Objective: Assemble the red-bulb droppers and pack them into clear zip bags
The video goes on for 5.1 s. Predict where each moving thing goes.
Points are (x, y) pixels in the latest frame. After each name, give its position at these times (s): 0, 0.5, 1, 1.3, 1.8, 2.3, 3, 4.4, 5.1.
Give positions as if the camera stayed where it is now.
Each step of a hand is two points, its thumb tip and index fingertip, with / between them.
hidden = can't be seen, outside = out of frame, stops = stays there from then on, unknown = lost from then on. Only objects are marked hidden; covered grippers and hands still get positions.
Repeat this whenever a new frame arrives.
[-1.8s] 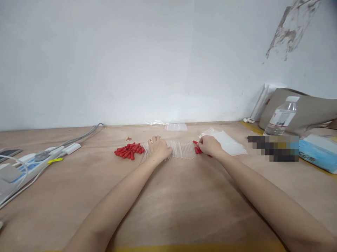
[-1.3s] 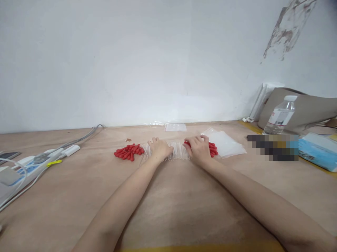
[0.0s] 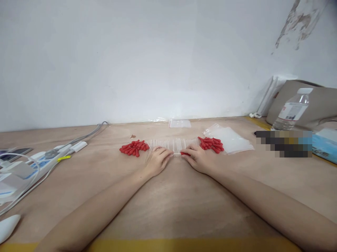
red rubber bulb: (184, 153) (184, 154) (184, 155) (184, 156) (188, 153) (187, 157) (204, 130) (186, 133) (185, 138)
clear glass dropper tube: (174, 155) (174, 155) (175, 155) (175, 156) (177, 154) (177, 157) (189, 132) (187, 144) (186, 149)
left hand: (171, 156)/(174, 154) (171, 156)/(174, 154) (168, 157)/(177, 154) (168, 158)/(177, 156) (173, 157)/(175, 153) (173, 159)/(174, 158) (157, 146)/(155, 144) (152, 144)/(150, 144) (150, 143)/(145, 143)
right hand: (184, 155)/(180, 153) (185, 155)/(180, 154) (184, 156)/(181, 156) (184, 158)/(182, 158) (186, 155)/(185, 155) (184, 159)/(184, 159) (202, 127)/(201, 128) (185, 135)/(186, 134) (183, 135)/(184, 137)

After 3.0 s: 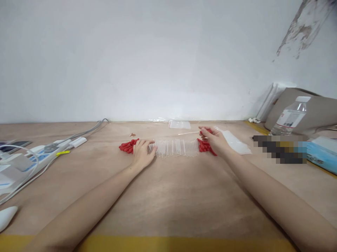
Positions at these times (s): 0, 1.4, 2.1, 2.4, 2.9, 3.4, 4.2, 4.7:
red rubber bulb: (203, 132) (186, 135) (184, 139) stops
clear glass dropper tube: (189, 133) (186, 145) (185, 150) stops
red rubber bulb: hidden hidden hidden hidden (203, 142) (200, 141) (183, 155) (182, 157)
left hand: (156, 146)/(155, 143) (152, 143)/(150, 143) (149, 142)/(145, 142) (144, 140)/(142, 141) (152, 140)/(146, 140) (153, 138)/(149, 140) (170, 157)/(173, 156) (169, 158)/(174, 156)
right hand: (202, 129)/(201, 130) (185, 136)/(185, 135) (183, 136)/(184, 138) (202, 139)/(205, 142) (205, 144)/(207, 149) (202, 143)/(203, 144) (185, 157)/(181, 156) (183, 159)/(178, 157)

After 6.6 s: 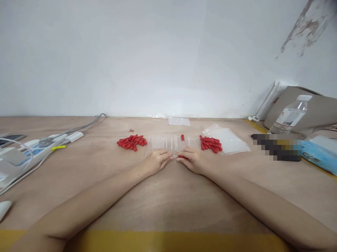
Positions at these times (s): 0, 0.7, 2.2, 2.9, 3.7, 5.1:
red rubber bulb: (181, 157) (182, 158) (183, 158) (193, 131) (185, 135) (185, 135)
clear glass dropper tube: (173, 157) (173, 158) (173, 159) (190, 141) (182, 144) (182, 144)
red rubber bulb: hidden hidden hidden hidden (206, 137) (183, 155)
left hand: (172, 158)/(173, 157) (170, 158)/(170, 162) (172, 159)/(175, 159) (158, 144)/(157, 139) (142, 138)/(142, 139) (171, 155)/(172, 154)
right hand: (178, 159)/(176, 158) (181, 160)/(177, 158) (179, 162)/(177, 159) (188, 126)/(190, 129) (204, 137)/(205, 139) (181, 157)/(178, 154)

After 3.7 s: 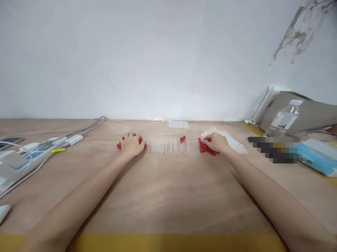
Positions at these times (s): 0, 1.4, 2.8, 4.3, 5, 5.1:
red rubber bulb: (204, 139) (183, 157) (183, 162) (187, 136) (182, 136) (182, 136)
clear glass dropper tube: hidden (174, 156) (175, 161) (188, 145) stops
left hand: (142, 141)/(142, 141) (170, 158)/(171, 157) (173, 162)/(174, 161) (148, 149)/(147, 148) (143, 150)/(146, 146) (143, 148)/(146, 142)
right hand: (203, 139)/(204, 142) (181, 160)/(178, 157) (181, 162)/(179, 161) (186, 134)/(184, 134) (205, 142)/(206, 142) (205, 142)/(206, 143)

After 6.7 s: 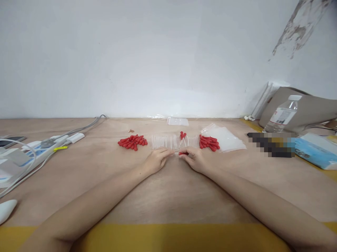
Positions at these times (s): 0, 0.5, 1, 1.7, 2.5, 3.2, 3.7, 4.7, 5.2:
red rubber bulb: (182, 153) (182, 155) (183, 157) (199, 139) (192, 127) (180, 130) (184, 135) stops
clear glass dropper tube: (174, 153) (175, 156) (174, 157) (184, 145) (189, 137) (178, 140) (180, 144) stops
red rubber bulb: hidden hidden hidden hidden hidden hidden hidden (209, 136) (198, 133)
left hand: (170, 155)/(176, 153) (171, 157)/(177, 155) (172, 159)/(173, 158) (169, 146)/(172, 142) (176, 142)/(177, 141) (171, 143)/(174, 142) (166, 140)/(169, 137) (181, 138)/(173, 136) (172, 135)/(169, 136)
right hand: (181, 155)/(179, 154) (180, 157)/(178, 157) (180, 160)/(178, 159) (192, 141)/(195, 139) (188, 131)/(190, 130) (177, 135)/(178, 131) (206, 136)/(207, 136) (207, 138)/(209, 143) (198, 134)/(196, 132)

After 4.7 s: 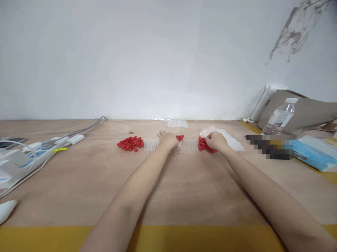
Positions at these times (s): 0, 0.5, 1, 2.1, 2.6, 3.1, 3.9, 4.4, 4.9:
red rubber bulb: (207, 138) (197, 135) (180, 154) (180, 159) (182, 157) (182, 155) (181, 131) (181, 134) (182, 137)
clear glass dropper tube: hidden (170, 139) (171, 155) (173, 159) (173, 157) (172, 157) (181, 143) (180, 144) (181, 146)
left hand: (180, 139)/(172, 138) (171, 136)/(168, 138) (167, 156)/(168, 157) (170, 160)/(173, 161) (168, 159)/(170, 158) (171, 160)/(173, 158) (178, 140)/(172, 140) (159, 151)/(160, 152) (161, 155)/(163, 154)
right hand: (206, 140)/(207, 145) (196, 136)/(194, 134) (180, 156)/(176, 153) (178, 161)/(175, 160) (179, 159)/(179, 159) (178, 158)/(176, 157) (178, 130)/(179, 132) (177, 132)/(180, 134) (202, 144)/(204, 147)

